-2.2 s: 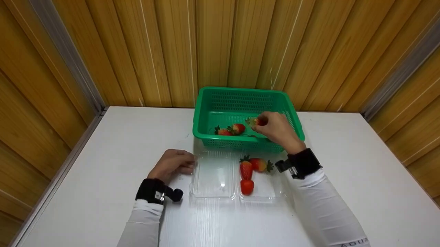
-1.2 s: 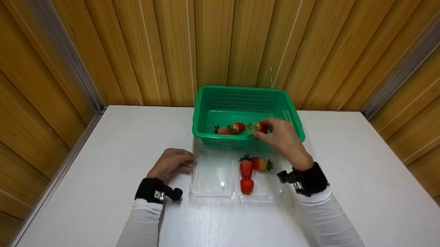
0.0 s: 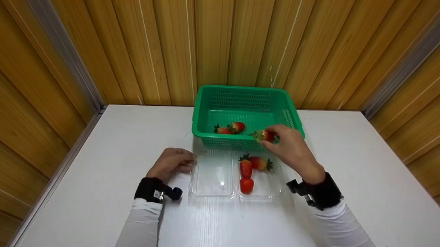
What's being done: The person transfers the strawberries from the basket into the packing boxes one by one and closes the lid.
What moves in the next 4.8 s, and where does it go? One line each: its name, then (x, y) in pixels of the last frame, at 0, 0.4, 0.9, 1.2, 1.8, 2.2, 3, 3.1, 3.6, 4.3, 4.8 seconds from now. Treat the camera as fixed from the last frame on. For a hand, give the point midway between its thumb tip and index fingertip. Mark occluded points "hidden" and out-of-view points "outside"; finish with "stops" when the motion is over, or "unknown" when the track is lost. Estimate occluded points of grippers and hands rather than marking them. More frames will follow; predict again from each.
large red strawberry with green leaves: (266, 137) (265, 140) (269, 152) (272, 157) (267, 162) (265, 164) (262, 167) (262, 167) (260, 169) (258, 172) (256, 173)
right hand: (268, 140) (267, 144) (270, 156) (272, 161) (269, 165) (267, 168) (266, 169) (266, 169) (265, 174) stops

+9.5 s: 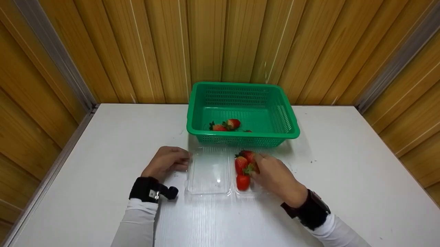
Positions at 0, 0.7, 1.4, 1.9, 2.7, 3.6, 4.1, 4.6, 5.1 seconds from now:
right hand: (257, 172) (256, 164) (258, 156) (260, 149) (260, 136) (260, 129) stops

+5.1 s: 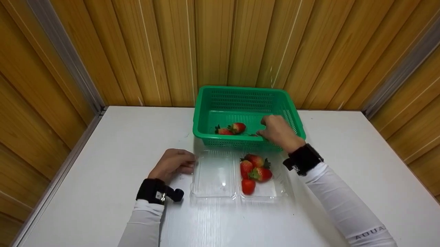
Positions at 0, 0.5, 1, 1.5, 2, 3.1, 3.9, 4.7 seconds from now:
right hand: (263, 133) (263, 134) (262, 134) (260, 134) (256, 134) (255, 139) stops

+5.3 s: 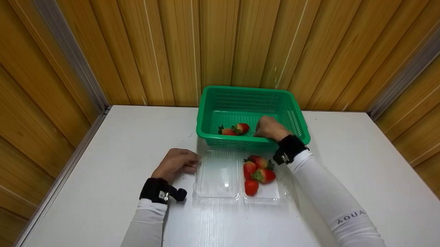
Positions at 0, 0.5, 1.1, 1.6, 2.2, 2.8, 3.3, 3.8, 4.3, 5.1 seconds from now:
small red strawberry with green leaves: hidden (260, 135) (260, 135) (261, 134) (262, 133) (263, 132) (265, 132) (266, 131) (267, 131) (270, 134)
right hand: (263, 138) (261, 137) (266, 134) (266, 132) (263, 133) (264, 130) (265, 129) (266, 128) (267, 128) (272, 134)

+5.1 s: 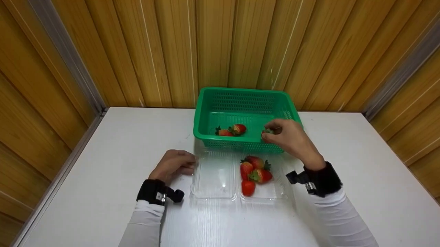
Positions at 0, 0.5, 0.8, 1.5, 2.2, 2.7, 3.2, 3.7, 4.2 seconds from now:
small red strawberry with green leaves: (267, 135) (268, 139) (268, 141) (269, 147) (268, 161) (267, 169) (268, 175) (268, 179) (268, 182)
right hand: (268, 134) (269, 139) (268, 142) (268, 149) (266, 164) (264, 172) (265, 180) (265, 186) (267, 189)

